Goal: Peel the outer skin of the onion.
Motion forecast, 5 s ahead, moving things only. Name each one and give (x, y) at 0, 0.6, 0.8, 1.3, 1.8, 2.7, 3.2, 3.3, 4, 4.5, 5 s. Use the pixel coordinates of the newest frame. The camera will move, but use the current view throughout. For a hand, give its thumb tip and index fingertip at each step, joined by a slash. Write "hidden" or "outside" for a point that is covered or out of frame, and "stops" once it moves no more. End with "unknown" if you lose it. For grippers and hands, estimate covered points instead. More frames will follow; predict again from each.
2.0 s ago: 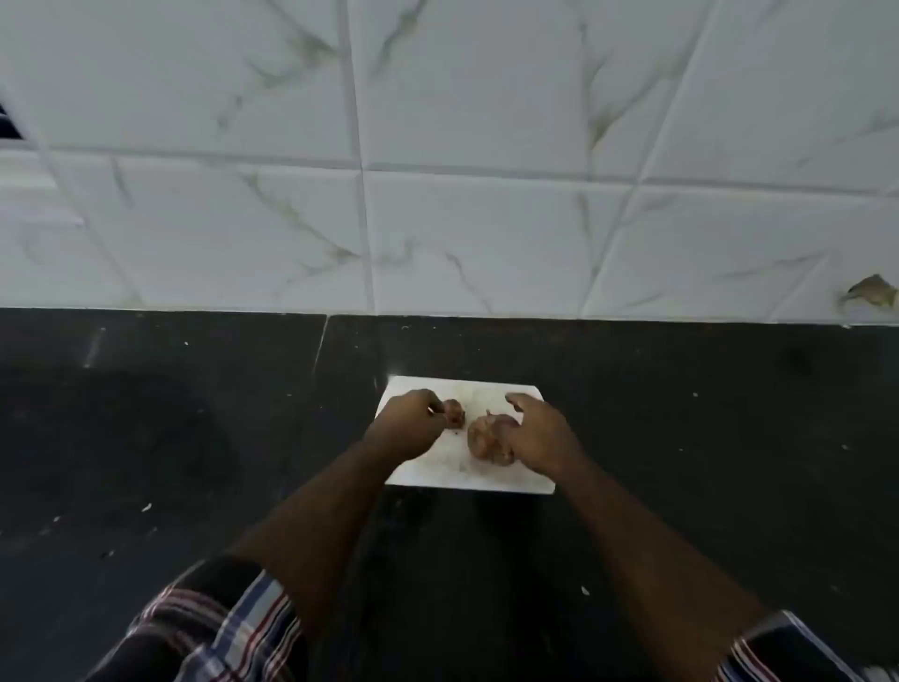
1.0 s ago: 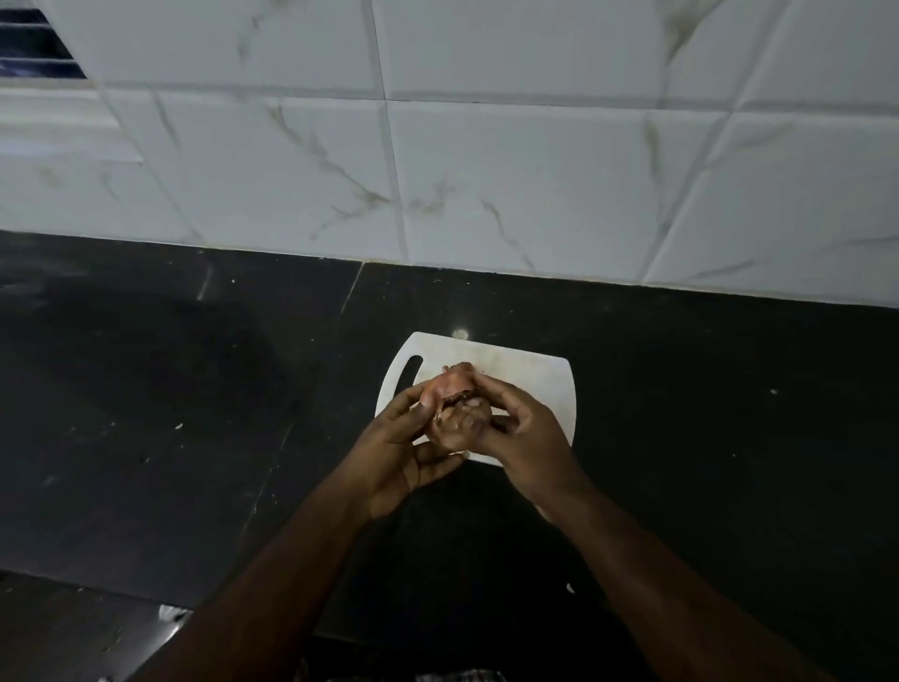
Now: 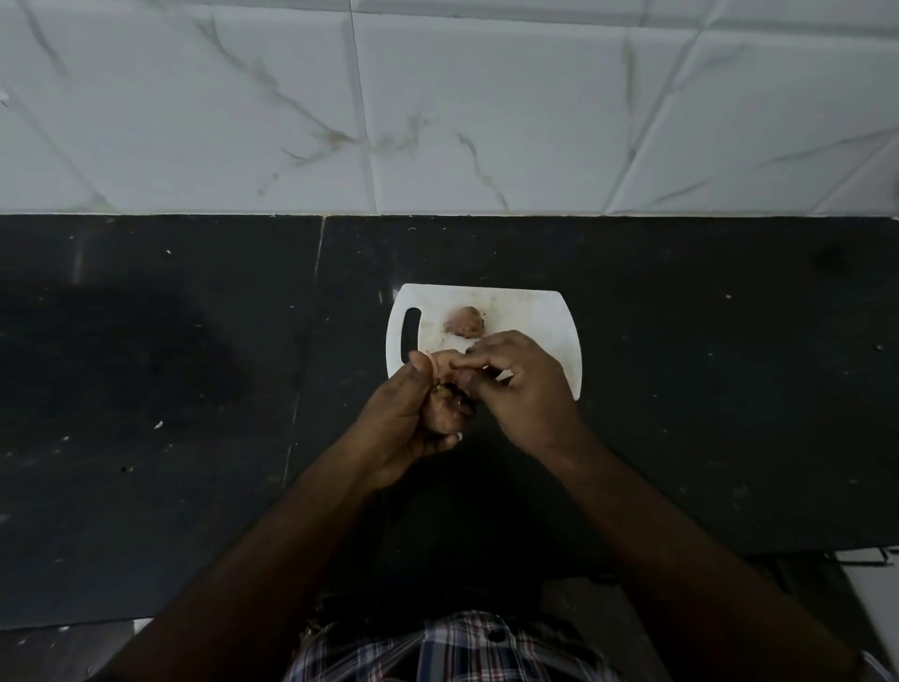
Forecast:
purple onion bulb: (447, 371) (482, 396) (468, 389) (499, 390) (535, 369) (575, 384) (524, 401) (514, 412) (504, 416) (504, 414) (497, 402)
brown onion half with a flat face: (444, 411) (459, 427) (448, 420) (466, 401) (476, 377) (512, 343) (523, 359) stops
large reddish piece of onion skin: hidden (503, 340) (547, 343) (516, 483) stops
left hand: (428, 345)/(472, 366) (469, 383)/(482, 370) (457, 376)/(471, 372) (490, 434)/(478, 376) (491, 403)/(484, 350) (490, 338)/(501, 305) (519, 424)/(513, 388) (511, 422)/(506, 398) (495, 423)/(500, 399) (496, 418)/(499, 395) (483, 404)/(499, 395)
right hand: (457, 375)/(450, 358) (520, 347)/(509, 355) (550, 338)/(535, 341) (489, 407)/(474, 351) (533, 362)/(520, 332) (575, 387)/(575, 366) (532, 393)/(525, 373) (522, 402)/(515, 381) (547, 405)/(527, 389) (526, 387)/(518, 384) (519, 406)/(527, 392)

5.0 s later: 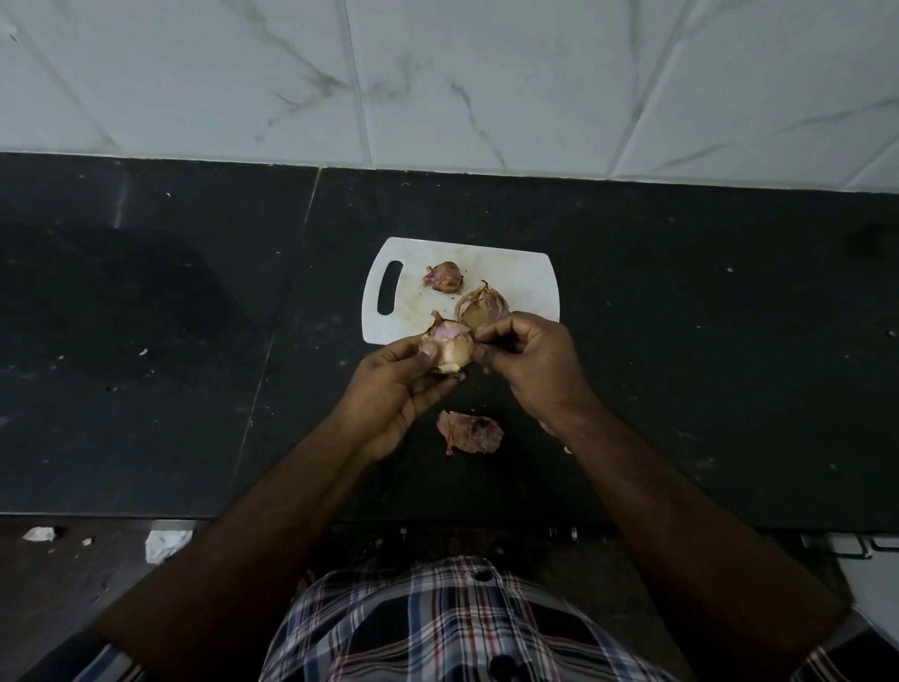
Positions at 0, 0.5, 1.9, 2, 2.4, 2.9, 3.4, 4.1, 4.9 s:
purple onion bulb: (448, 346) (447, 347) (433, 330) (438, 331) (421, 321) (450, 350) (443, 344) (438, 342) (446, 350)
left hand: (435, 348)/(453, 341) (434, 354)/(448, 347) (423, 339)/(440, 335) (426, 342)/(444, 336) (414, 334)/(431, 324) (439, 345)/(447, 329) (426, 342)/(444, 317) stops
right hand: (470, 353)/(475, 337) (477, 377)/(474, 345) (498, 375)/(492, 350) (485, 350)/(485, 324) (467, 373)/(463, 363) (456, 330)/(458, 318) (486, 330)/(481, 327) (437, 349)/(442, 322) (470, 334)/(464, 316)

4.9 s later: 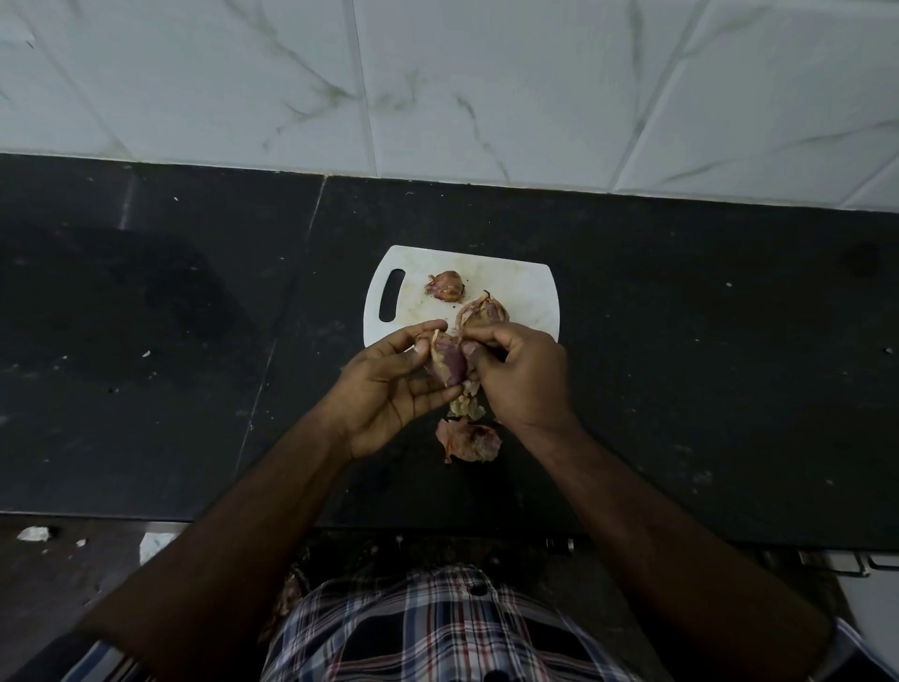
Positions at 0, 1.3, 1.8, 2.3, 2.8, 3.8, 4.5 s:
purple onion bulb: (447, 359) (423, 364) (432, 361) (439, 362) (433, 359) (448, 358) (442, 353)
left hand: (429, 348)/(449, 328) (424, 363)/(435, 353) (427, 355)/(443, 341) stops
right hand: (471, 343)/(464, 326) (490, 361)/(478, 359) (445, 366)/(439, 329) (434, 377)/(436, 332) (439, 374)/(433, 326) (442, 356)/(436, 326) (467, 366)/(469, 338)

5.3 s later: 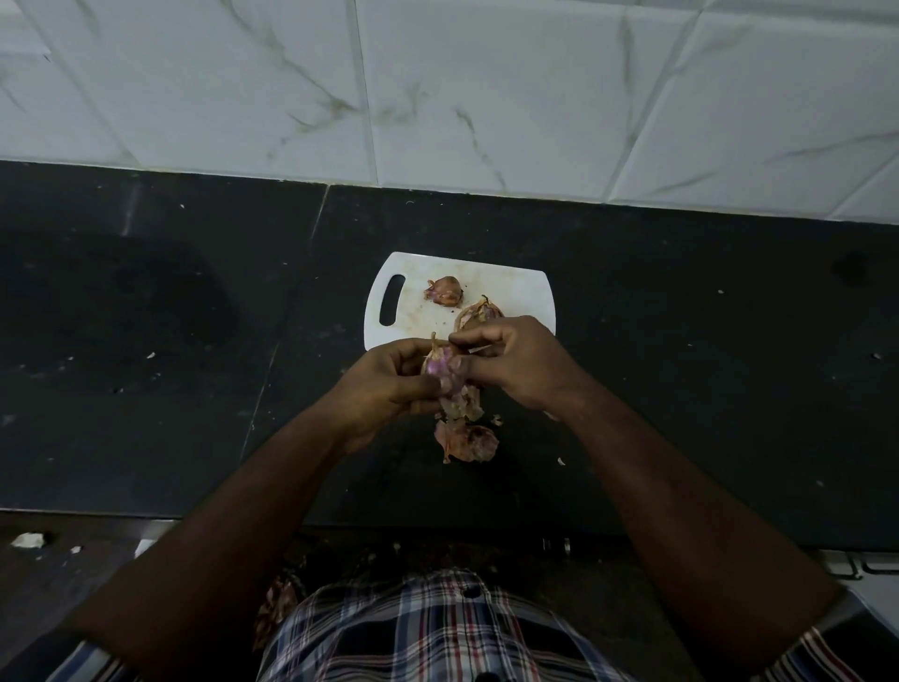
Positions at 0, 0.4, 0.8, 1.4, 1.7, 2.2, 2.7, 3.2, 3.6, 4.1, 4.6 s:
purple onion bulb: (444, 370) (438, 368) (439, 370) (434, 358) (438, 363) (435, 360) (433, 361) (436, 363) (437, 362) (437, 359) (431, 350)
left hand: (449, 388)/(455, 355) (438, 377)/(452, 362) (437, 376)/(454, 364) (426, 362)/(445, 351) (433, 370)/(451, 356) (428, 369)/(445, 357) (443, 374)/(446, 346) (452, 374)/(448, 340) (454, 367)/(450, 335) (449, 370)/(445, 339) (434, 362)/(434, 347)
right hand: (455, 362)/(452, 334) (450, 372)/(442, 335) (463, 359)/(455, 344) (480, 364)/(467, 355) (455, 359)/(443, 327) (473, 346)/(466, 348) (455, 351)/(449, 335) (454, 357)/(455, 347) (459, 351)/(456, 341) (463, 342)/(465, 344) (473, 345)/(462, 331)

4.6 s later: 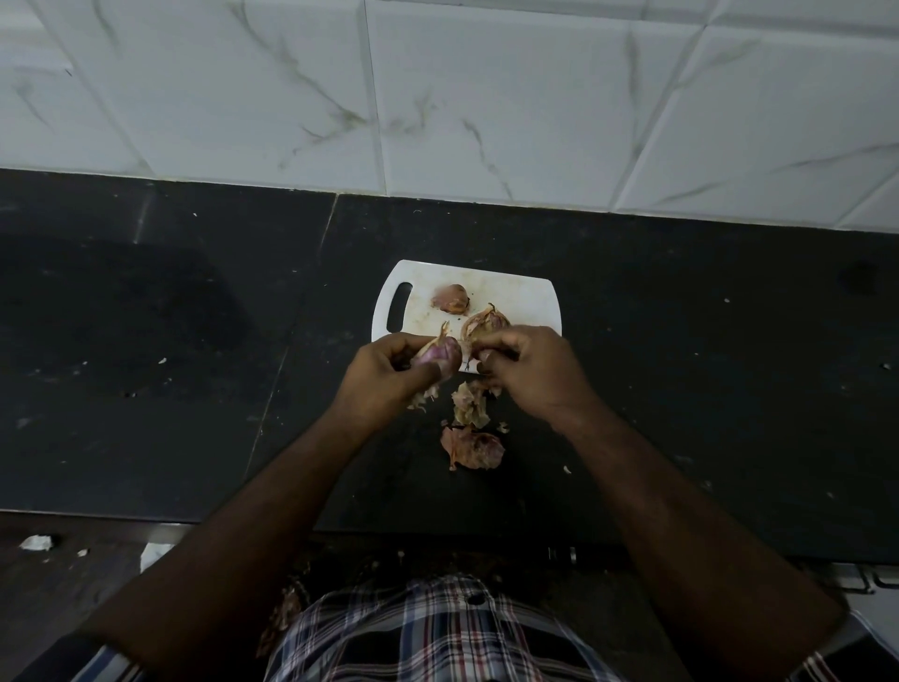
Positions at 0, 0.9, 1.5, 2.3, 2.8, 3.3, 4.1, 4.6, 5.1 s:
purple onion bulb: (438, 357) (428, 340) (437, 358) (437, 351) (431, 358) (434, 358) (440, 359) stops
left hand: (441, 369)/(441, 354) (432, 352)/(424, 344) (430, 348)/(443, 357) (427, 339)/(445, 347) (422, 346)/(447, 352) (433, 347)/(448, 347) (446, 354)/(457, 347) (445, 353)/(457, 346) (449, 361)/(459, 350)
right hand: (479, 353)/(469, 339) (481, 356)/(487, 343) (441, 371)/(434, 323) (466, 370)/(466, 358) (457, 359)/(464, 334) (454, 367)/(442, 334) (460, 361)/(450, 339) stops

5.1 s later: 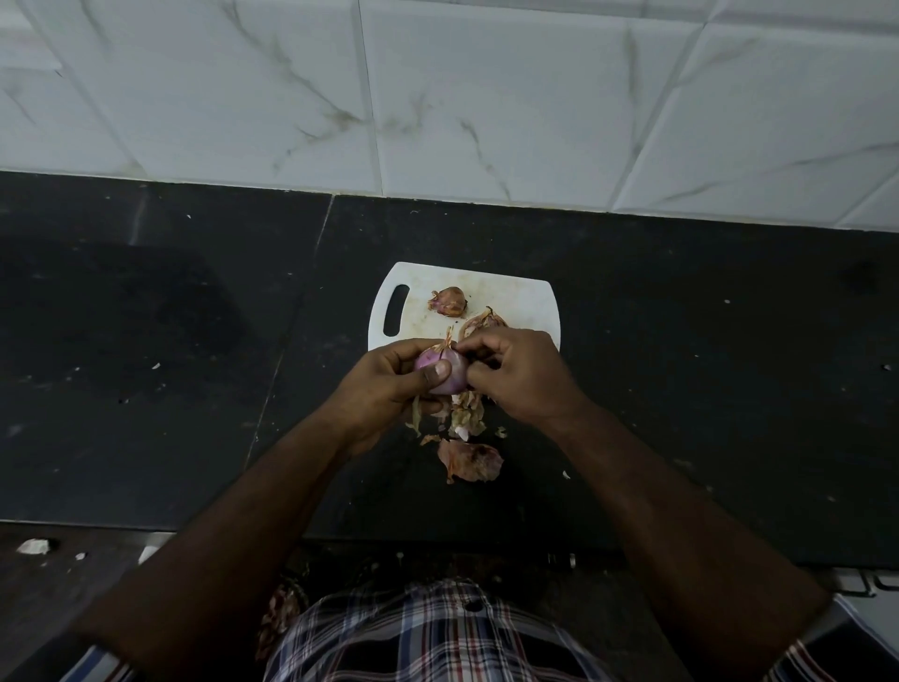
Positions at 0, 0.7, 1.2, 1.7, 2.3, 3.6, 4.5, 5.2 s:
purple onion bulb: (441, 370) (425, 370) (423, 369) (434, 359) (433, 348) (437, 341) (436, 348) (446, 350)
left hand: (445, 368)/(456, 355) (437, 382)/(442, 341) (441, 391)/(443, 340) (448, 375)/(443, 335) (421, 324)/(451, 347) (424, 315)/(456, 338) (422, 323)/(450, 345) (434, 329)/(457, 349)
right hand: (460, 362)/(452, 345) (464, 372)/(460, 359) (432, 367)/(428, 349) (463, 353)/(452, 345) (439, 364)/(450, 325) (461, 329)/(457, 308) (465, 338)/(456, 328) (480, 338)/(465, 320)

